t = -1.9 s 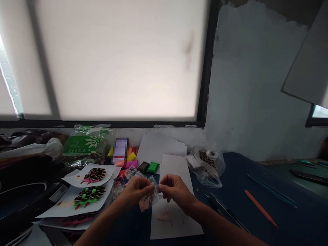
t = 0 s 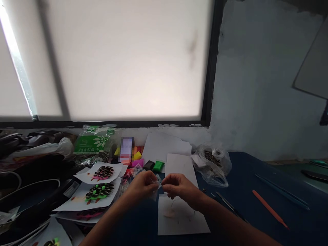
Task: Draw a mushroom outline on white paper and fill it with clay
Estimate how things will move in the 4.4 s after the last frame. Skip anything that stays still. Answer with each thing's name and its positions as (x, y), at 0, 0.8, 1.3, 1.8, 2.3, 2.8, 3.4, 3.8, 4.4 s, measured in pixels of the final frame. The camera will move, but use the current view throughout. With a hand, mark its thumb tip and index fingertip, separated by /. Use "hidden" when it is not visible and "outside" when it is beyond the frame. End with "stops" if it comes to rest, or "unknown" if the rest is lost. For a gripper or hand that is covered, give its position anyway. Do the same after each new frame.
clear bag of peach clay: (154, 191) (130, 201) stops
clear bag of black clay: (152, 183) (152, 183) (148, 181) (159, 181) (158, 188) (159, 190) (158, 189) (159, 190) (159, 194)
left hand: (161, 184)/(157, 185) (146, 186)/(147, 181) (148, 176)/(153, 178) (164, 180)/(160, 181) (163, 187)/(159, 188) (164, 185)/(160, 189) (163, 182)/(161, 185) (164, 182)/(161, 185) (167, 182)/(161, 191)
right hand: (160, 189)/(161, 187) (168, 187)/(167, 193) (169, 185)/(167, 190) (168, 177)/(168, 183) (166, 181)/(167, 182) (168, 181)/(163, 184) (166, 182)/(163, 184) (165, 186)/(165, 187) (164, 188)/(163, 191)

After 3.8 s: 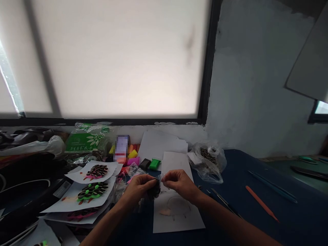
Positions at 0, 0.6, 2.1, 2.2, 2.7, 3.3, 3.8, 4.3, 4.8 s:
clear bag of black clay: (155, 188) (155, 192) (153, 188) (153, 189) (147, 188) (139, 185) stops
black pen: (212, 196) (212, 196) (212, 196) (212, 196) (215, 199) (218, 203) (182, 183) (181, 177) (186, 187)
left hand: (161, 180)/(157, 183) (163, 180)/(157, 188) (163, 184)/(156, 182) (161, 184)/(156, 181) (146, 185)/(151, 175) (159, 198)/(170, 196) (163, 196)/(167, 204) (164, 196)/(169, 203) (166, 197)/(171, 205)
right hand: (161, 184)/(162, 185) (160, 185)/(159, 189) (161, 187)/(158, 191) (161, 187)/(157, 191) (181, 174)/(182, 183) (213, 204)/(225, 207) (180, 192)/(176, 189) (174, 184)/(176, 192) (174, 195)/(177, 199)

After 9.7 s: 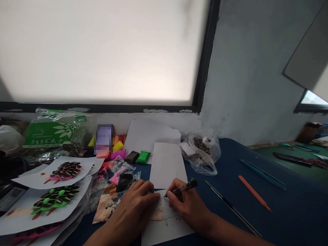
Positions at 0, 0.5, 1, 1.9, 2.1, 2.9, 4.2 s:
black pen: (180, 189) (180, 189) (181, 191) (180, 192) (181, 192) (182, 191) (187, 186)
left hand: (156, 198)/(160, 206) (155, 198)/(160, 207) (155, 198)/(161, 205) (156, 198)/(161, 205) (156, 198)/(161, 207) (156, 198)/(161, 206) (153, 197)/(163, 198)
right hand: (167, 190)/(169, 198) (168, 191)/(170, 198) (168, 192)/(171, 199) (168, 195)/(170, 201) (167, 196)/(170, 202) (168, 193)/(171, 200) (171, 186)/(176, 192)

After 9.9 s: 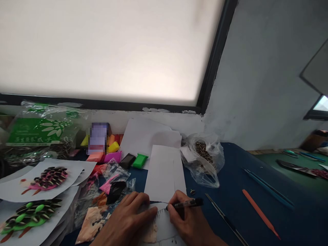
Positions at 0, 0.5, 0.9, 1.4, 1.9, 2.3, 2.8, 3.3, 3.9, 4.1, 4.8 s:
black pen: (184, 205) (185, 205) (188, 203) (187, 206) (187, 206) (187, 207) (189, 205) (189, 205) (189, 205) (189, 205) (186, 213)
left hand: (149, 213)/(158, 211) (149, 214)/(158, 211) (148, 213)/(158, 210) (151, 215)/(158, 210) (153, 216)/(158, 210) (152, 215)/(157, 210) (153, 217)/(157, 210) (153, 217)/(158, 210) (153, 217)/(158, 211) (157, 224)/(158, 210) (145, 213)/(159, 211)
right hand: (168, 203)/(172, 212) (167, 205)/(173, 212) (170, 203)/(175, 210) (169, 205)/(175, 212) (169, 204)/(174, 212) (169, 204)/(175, 212) (170, 204)/(176, 211) (170, 202)/(176, 211) (170, 203)/(176, 212) (170, 204)/(176, 211) (164, 210)/(171, 217)

